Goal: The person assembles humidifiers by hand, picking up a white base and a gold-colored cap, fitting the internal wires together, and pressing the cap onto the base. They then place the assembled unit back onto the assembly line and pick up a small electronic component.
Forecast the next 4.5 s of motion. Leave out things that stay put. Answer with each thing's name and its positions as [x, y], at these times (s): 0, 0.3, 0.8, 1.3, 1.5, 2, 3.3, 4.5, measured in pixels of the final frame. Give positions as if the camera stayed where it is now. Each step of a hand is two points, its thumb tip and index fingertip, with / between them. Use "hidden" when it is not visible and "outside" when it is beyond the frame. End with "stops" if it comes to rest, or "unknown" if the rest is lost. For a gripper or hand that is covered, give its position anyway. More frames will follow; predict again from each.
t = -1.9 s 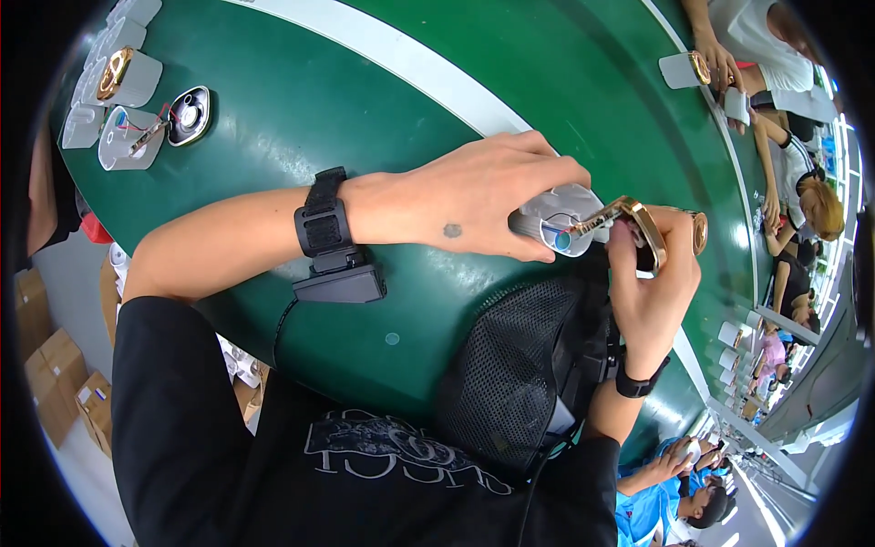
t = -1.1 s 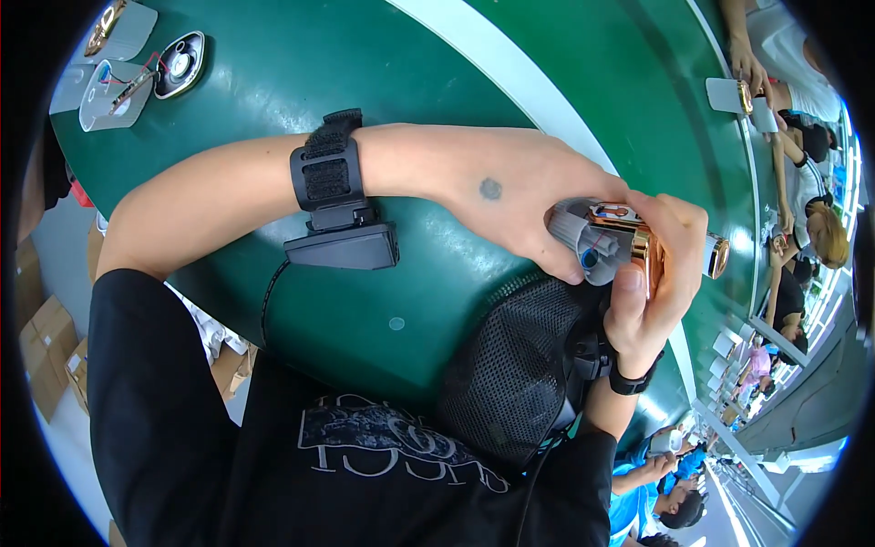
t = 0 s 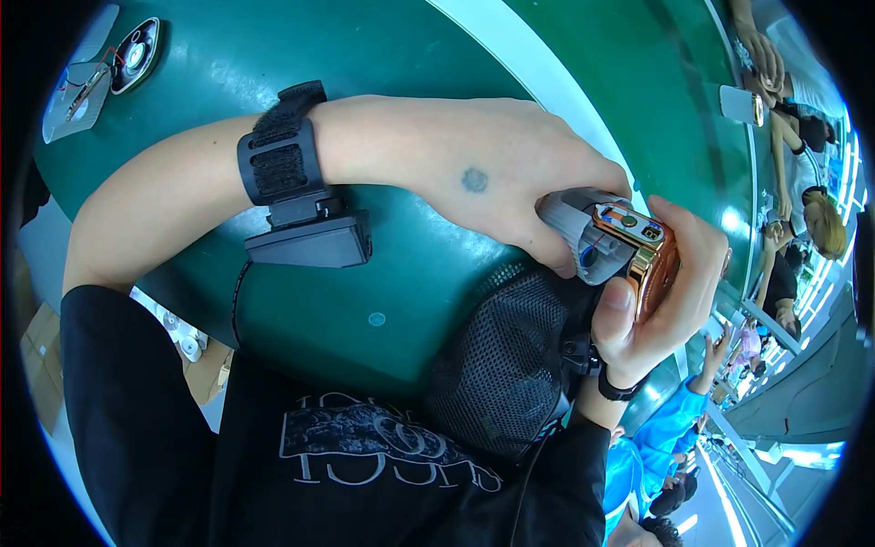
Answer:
white humidifier base: [585, 232] [589, 235] [582, 230] [573, 235] [574, 244] [575, 254] [596, 231] [740, 310]
gold humidifier cap: [654, 267] [655, 268] [636, 263] [639, 277] [638, 284] [638, 298] [626, 237] [757, 295]
left hand: [569, 271]/[595, 214] [572, 272]/[597, 215] [573, 268]/[604, 205] [536, 227]/[606, 199] [521, 229]/[585, 205] [511, 247]/[571, 227] [647, 223]/[622, 214] outside
right hand: [589, 272]/[661, 201] [603, 281]/[661, 201] [571, 260]/[643, 192] [580, 284]/[647, 207] [579, 290]/[649, 212] [578, 315]/[647, 227] [575, 240]/[646, 135] [425, 406]/[417, 393]

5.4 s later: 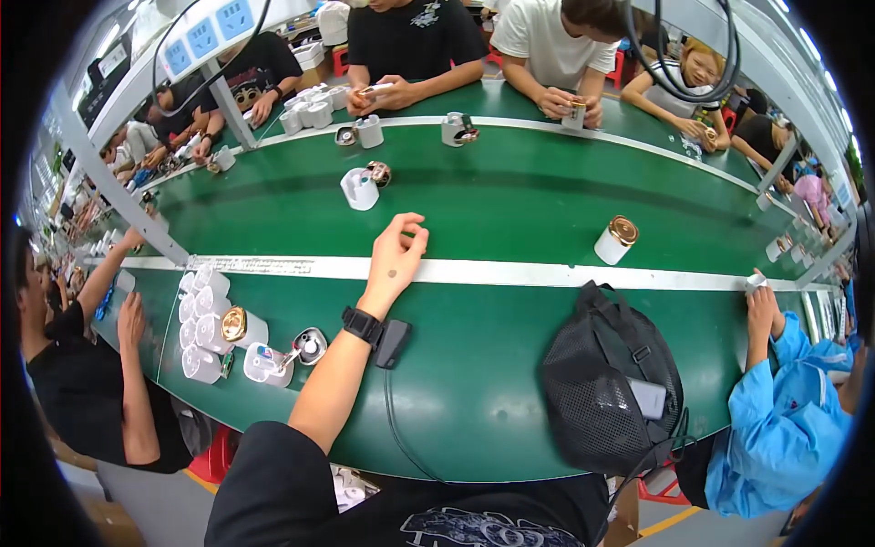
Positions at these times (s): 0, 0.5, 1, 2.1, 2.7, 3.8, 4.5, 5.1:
small black printed packet: hidden hidden hidden [571, 389] [574, 372] [576, 392] [586, 418] [586, 473]
left hand: [423, 230]/[419, 218] [426, 232]/[421, 221] [422, 230]/[420, 219] [570, 371]/[564, 378] [559, 338]/[567, 350] [587, 361]/[576, 374] [587, 395]/[587, 380] [560, 464]/[568, 458]
right hand: [613, 521]/[618, 503] [715, 408]/[712, 390] [775, 292]/[770, 279] [593, 401]/[594, 379] [611, 384]/[605, 365] [599, 398]/[616, 385] [576, 440]/[574, 402] [584, 473]/[593, 445]

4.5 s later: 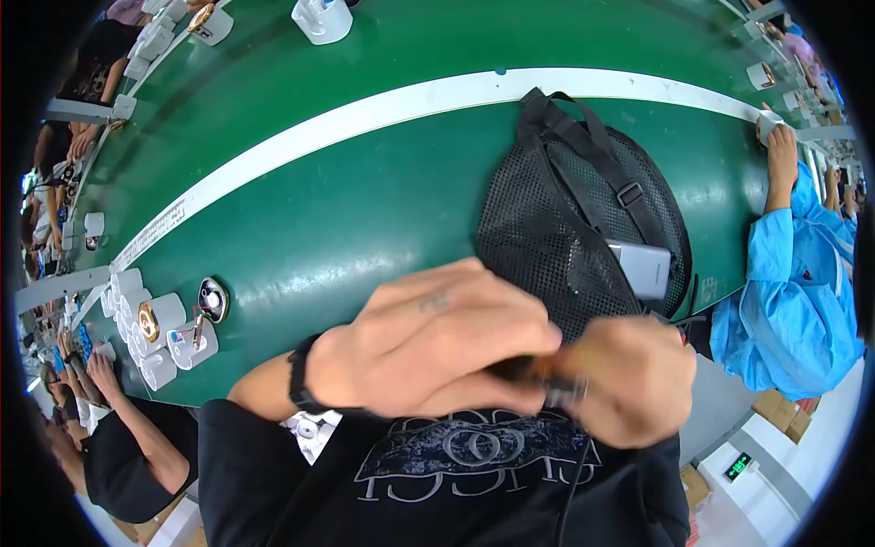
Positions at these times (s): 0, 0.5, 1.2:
small black printed packet: [544, 379] [523, 522] [539, 488]
left hand: [542, 351]/[540, 322] [498, 474]/[506, 473] [532, 430]/[535, 418]
right hand: [536, 388]/[524, 346] [522, 517]/[527, 508] [554, 470]/[564, 457]

